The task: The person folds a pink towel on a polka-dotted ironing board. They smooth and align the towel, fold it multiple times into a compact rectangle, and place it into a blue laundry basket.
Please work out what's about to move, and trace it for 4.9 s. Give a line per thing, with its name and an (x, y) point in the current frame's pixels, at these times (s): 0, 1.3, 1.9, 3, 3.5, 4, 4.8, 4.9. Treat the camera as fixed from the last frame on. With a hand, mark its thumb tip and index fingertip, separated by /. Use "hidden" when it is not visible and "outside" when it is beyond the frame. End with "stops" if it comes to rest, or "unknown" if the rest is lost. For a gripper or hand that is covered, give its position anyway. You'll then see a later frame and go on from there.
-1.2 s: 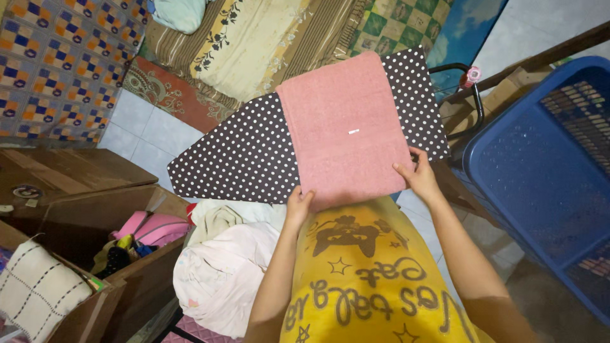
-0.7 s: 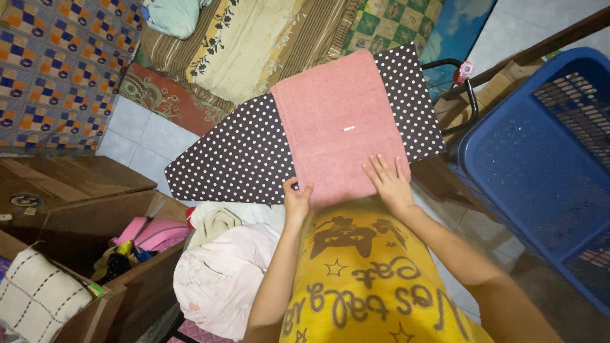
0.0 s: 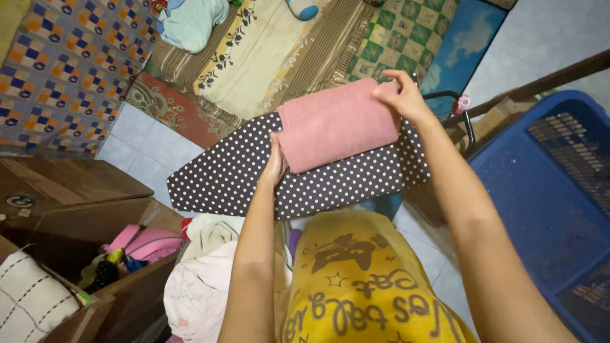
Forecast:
pink towel: (338, 125) (330, 138) (332, 145) (331, 160) (335, 138) (311, 158) (317, 147) (316, 154)
left hand: (276, 134)/(297, 135) (298, 188)/(290, 185) (291, 184)/(288, 186) (281, 155)/(298, 169) (288, 146)/(288, 147) (262, 160)/(246, 167) (310, 181)/(292, 173) (310, 188)/(290, 178)
right hand: (376, 98)/(383, 83) (377, 171)/(385, 171) (382, 170)/(389, 169) (362, 195)/(342, 179) (381, 102)/(386, 103) (371, 176)/(360, 148) (359, 178)/(360, 165) (354, 183)/(353, 170)

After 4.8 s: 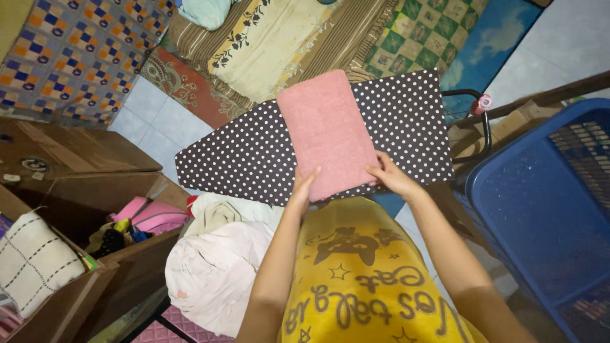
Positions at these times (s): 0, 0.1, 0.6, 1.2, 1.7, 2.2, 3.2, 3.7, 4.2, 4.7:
pink towel: (329, 134) (327, 142) (323, 143) (323, 138) (323, 142) (324, 142) (334, 147) (366, 188) (572, 255) (526, 194)
left hand: (318, 168)/(301, 158) (318, 175)/(298, 163) (328, 167)/(322, 147) (328, 164)/(322, 143) (317, 120)/(308, 102) (317, 118)/(308, 99) (314, 170)/(310, 158) (337, 199)/(329, 173) (538, 253)/(534, 220) (502, 204)/(500, 169)
right hand: (369, 170)/(371, 157) (363, 175)/(363, 161) (330, 165)/(328, 143) (331, 162)/(331, 141) (318, 118)/(324, 95) (321, 117)/(326, 93) (364, 146)/(363, 155) (404, 195)/(391, 186) (594, 302)/(583, 284) (530, 228)/(524, 220)

